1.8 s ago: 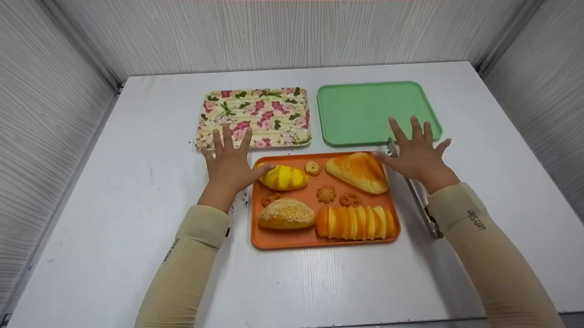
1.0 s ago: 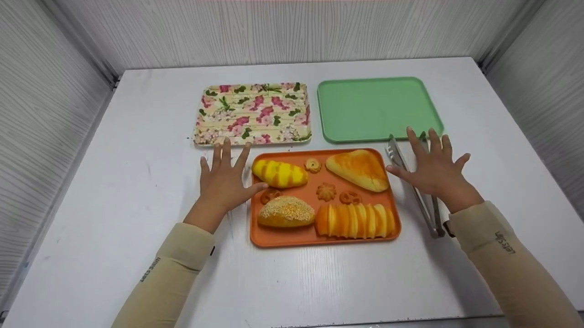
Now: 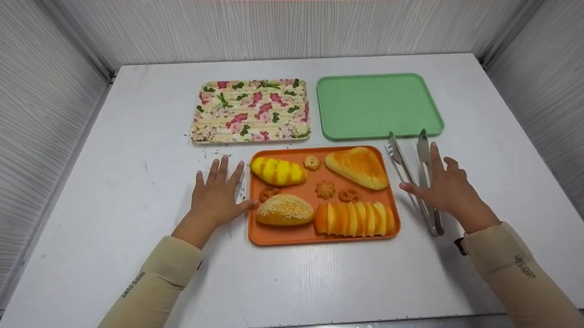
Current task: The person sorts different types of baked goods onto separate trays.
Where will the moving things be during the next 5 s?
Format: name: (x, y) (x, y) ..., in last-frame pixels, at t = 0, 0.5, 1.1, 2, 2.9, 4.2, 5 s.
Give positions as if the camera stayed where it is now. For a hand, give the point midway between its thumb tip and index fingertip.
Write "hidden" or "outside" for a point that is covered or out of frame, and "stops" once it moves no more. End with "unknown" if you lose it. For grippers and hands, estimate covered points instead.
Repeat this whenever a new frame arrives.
metal serving tongs: (420, 185) (420, 185) (419, 183) (424, 167) (407, 150) (391, 164) (395, 149)
triangular toasted bread: (360, 167) (360, 167) (360, 167) (360, 167) (360, 167) (358, 169) (361, 155)
right hand: (412, 159) (415, 163) (414, 163) (418, 152) (403, 148) (393, 165) (399, 153)

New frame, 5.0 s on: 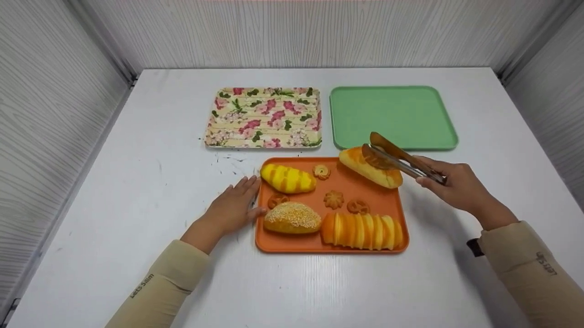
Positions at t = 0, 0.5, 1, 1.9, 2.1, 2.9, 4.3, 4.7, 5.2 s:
metal serving tongs: (406, 163) (415, 140) (429, 120) (444, 105) (444, 105) (448, 106) (424, 140) (414, 166) (413, 204)
triangular toasted bread: (371, 167) (382, 142) (399, 122) (419, 109) stops
right hand: (411, 167) (419, 142) (434, 122) (445, 107) (445, 107) (449, 106) (430, 140) (421, 166) (419, 200)

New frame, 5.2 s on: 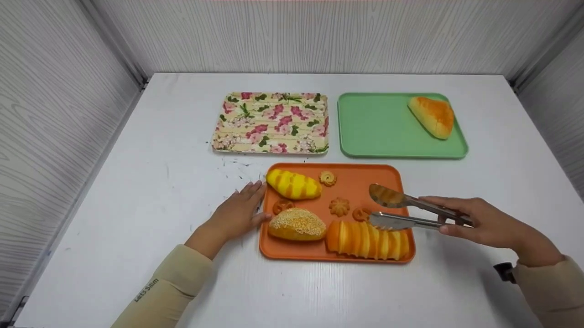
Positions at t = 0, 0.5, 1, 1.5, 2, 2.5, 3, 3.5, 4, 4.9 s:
metal serving tongs: (421, 214) (421, 230) (418, 230) (420, 229) (430, 215) (435, 184) (434, 152) (434, 135) (430, 126) (431, 124)
long ridged orange-striped loaf: (367, 240) (367, 240) (367, 240) (368, 240) (375, 224) (381, 187) (389, 148) (393, 128) (396, 119) (398, 116)
right hand: (426, 210) (423, 224) (423, 226) (427, 224) (439, 211) (445, 186) (442, 156) (437, 138) (432, 128) (430, 123)

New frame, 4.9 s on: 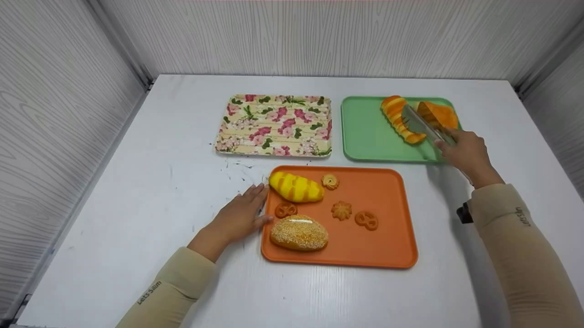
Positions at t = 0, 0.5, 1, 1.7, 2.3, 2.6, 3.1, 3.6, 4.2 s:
metal serving tongs: (434, 128) (435, 127) (439, 123) (386, 140) (351, 165) (341, 177) (335, 189) (335, 188) (346, 173)
yellow striped croissant: (297, 188) (297, 188) (297, 188) (297, 188) (297, 188) (297, 188) (297, 188) (295, 187) (308, 168)
right hand: (434, 128) (437, 127) (441, 121) (388, 139) (356, 165) (345, 175) (337, 186) (337, 186) (352, 172)

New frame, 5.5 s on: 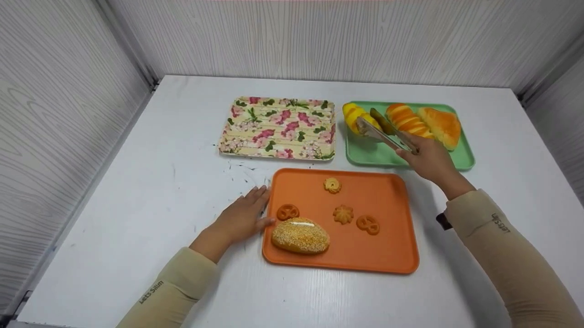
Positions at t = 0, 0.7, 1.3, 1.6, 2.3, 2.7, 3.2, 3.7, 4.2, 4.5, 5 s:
metal serving tongs: (390, 136) (397, 128) (396, 128) (396, 125) (400, 129) (383, 146) (360, 169) (347, 203) (340, 228) (338, 230) (343, 223)
yellow striped croissant: (360, 120) (373, 113) (373, 117) stops
oval sesame bun: (301, 237) (301, 237) (301, 237) (301, 237) (301, 237) (301, 237) (301, 237) (301, 237) (301, 237) (301, 235) (303, 225)
right hand: (393, 137) (401, 129) (400, 128) (402, 127) (401, 130) (385, 145) (365, 169) (349, 200) (344, 222) (344, 225) (348, 218)

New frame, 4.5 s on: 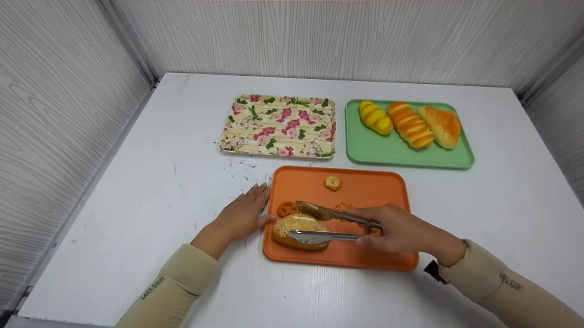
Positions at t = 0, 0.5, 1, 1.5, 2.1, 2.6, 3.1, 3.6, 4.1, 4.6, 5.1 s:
metal serving tongs: (339, 227) (344, 220) (365, 186) (386, 165) (400, 149) (403, 147) (405, 148) (409, 151) (411, 170) (413, 196) (409, 217)
oval sesame bun: (301, 232) (303, 222) (324, 183) (350, 159) (370, 144) stops
right hand: (344, 222) (349, 215) (369, 186) (390, 166) (404, 150) (408, 148) (409, 148) (413, 153) (412, 170) (415, 195) (411, 216)

